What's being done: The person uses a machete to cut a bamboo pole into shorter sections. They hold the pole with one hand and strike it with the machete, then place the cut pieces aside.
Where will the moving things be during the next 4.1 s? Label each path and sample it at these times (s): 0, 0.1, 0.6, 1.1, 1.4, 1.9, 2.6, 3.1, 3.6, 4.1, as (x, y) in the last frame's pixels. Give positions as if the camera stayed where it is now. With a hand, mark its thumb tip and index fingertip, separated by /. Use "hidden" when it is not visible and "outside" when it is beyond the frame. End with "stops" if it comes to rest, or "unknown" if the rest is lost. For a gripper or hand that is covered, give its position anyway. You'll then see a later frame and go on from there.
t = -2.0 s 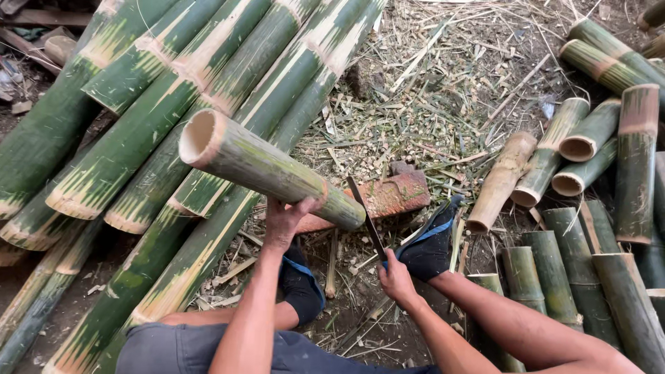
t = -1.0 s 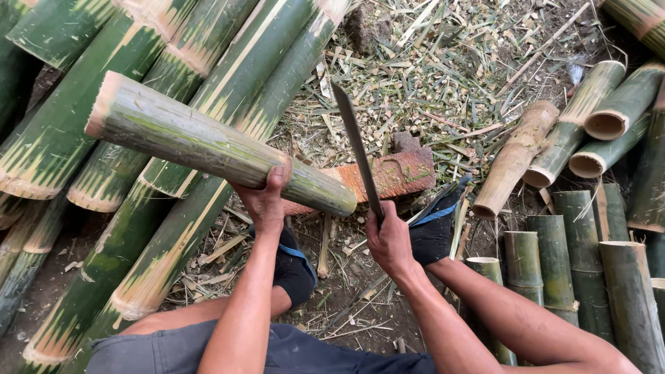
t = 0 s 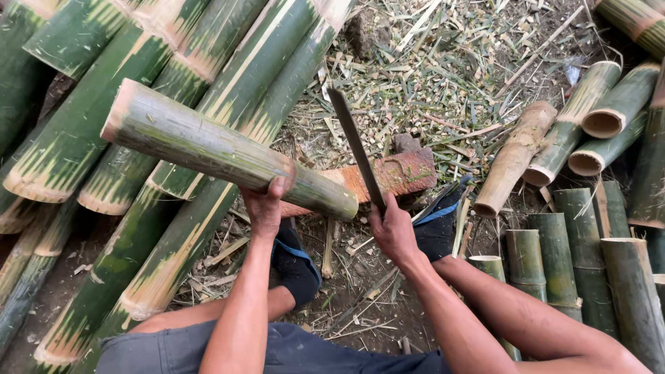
short green bamboo tube: (226, 155) (230, 154) (225, 141) (227, 149) (219, 153) (226, 149) (233, 151) (227, 143) (223, 148) (221, 150)
dark-bladed machete: (357, 152) (359, 154) (358, 163) (361, 169) (362, 139) (361, 138) (354, 171) (365, 146) (356, 150) (352, 156)
left hand: (280, 180)/(248, 158) (284, 180)/(255, 159) (300, 171)/(270, 148) (298, 179)/(261, 155) (290, 179)/(257, 162) (294, 182)/(266, 158) (301, 187)/(280, 159) (296, 180)/(248, 154) (295, 182)/(267, 157) (288, 191)/(262, 162)

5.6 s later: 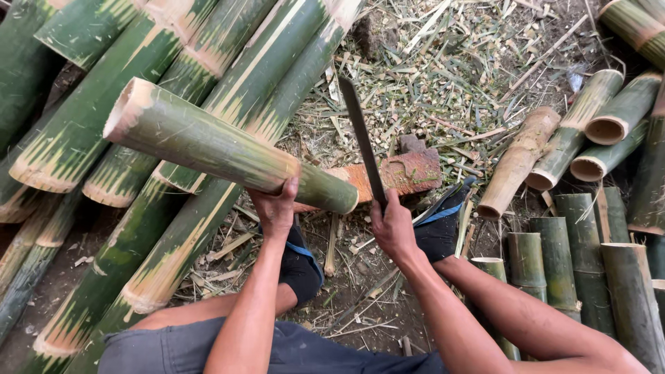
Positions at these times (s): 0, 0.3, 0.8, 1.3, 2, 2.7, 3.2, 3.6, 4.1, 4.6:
dark-bladed machete: (363, 144) (357, 173) (354, 175) (366, 152) (370, 138) (352, 179) (365, 164) (350, 160) (353, 151) (361, 151)
left hand: (296, 178)/(251, 159) (297, 183)/(257, 160) (297, 184)/(259, 163) (300, 180)/(240, 160) (301, 180)/(252, 157) (298, 198)/(277, 164) (300, 179)/(249, 159) (297, 180)/(257, 157) (298, 181)/(268, 157) (296, 185)/(280, 162)

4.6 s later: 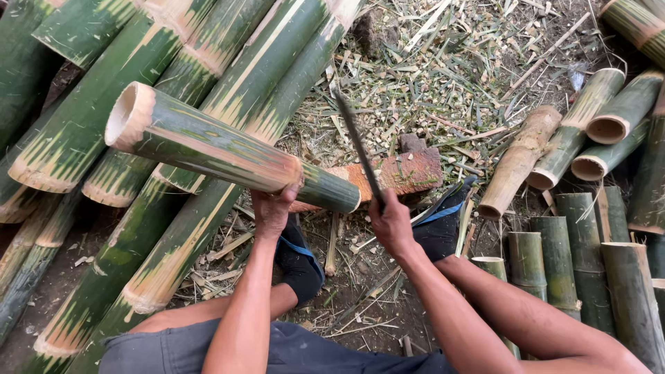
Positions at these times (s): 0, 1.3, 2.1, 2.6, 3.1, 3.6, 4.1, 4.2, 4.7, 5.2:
short green bamboo tube: (231, 153) (231, 149) (234, 154) (240, 154) (236, 162) (237, 160) (239, 166) (237, 161) (242, 161) (234, 162)
dark-bladed machete: (359, 152) (356, 143) (362, 168) (355, 176) (381, 142) (361, 160) (365, 165) (363, 149) (364, 171) (390, 130)
left hand: (297, 186)/(280, 164) (302, 178)/(254, 158) (298, 183)/(265, 157) (300, 186)/(272, 159) (294, 177)/(259, 161) (304, 184)/(290, 167) (299, 188)/(285, 166) (298, 189)/(281, 165) (304, 190)/(297, 171) (306, 186)/(290, 170)
right hand: (373, 203)/(379, 201) (370, 204)/(376, 206) (375, 206)/(378, 199) (371, 216)/(376, 210) (387, 203)/(393, 202) (377, 202)/(384, 199) (376, 200)/(382, 195) (378, 197)/(386, 195) (377, 215)/(383, 212) (384, 199)/(391, 199)

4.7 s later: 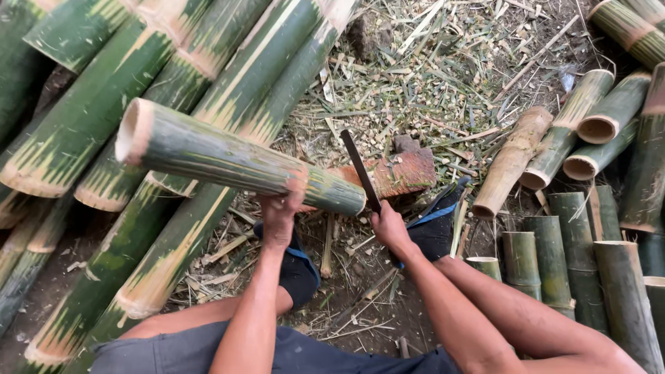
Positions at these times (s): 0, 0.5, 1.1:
dark-bladed machete: (362, 171) (386, 131) (364, 130)
right hand: (375, 215)/(382, 212) (382, 200)/(389, 199) (374, 196)/(383, 196)

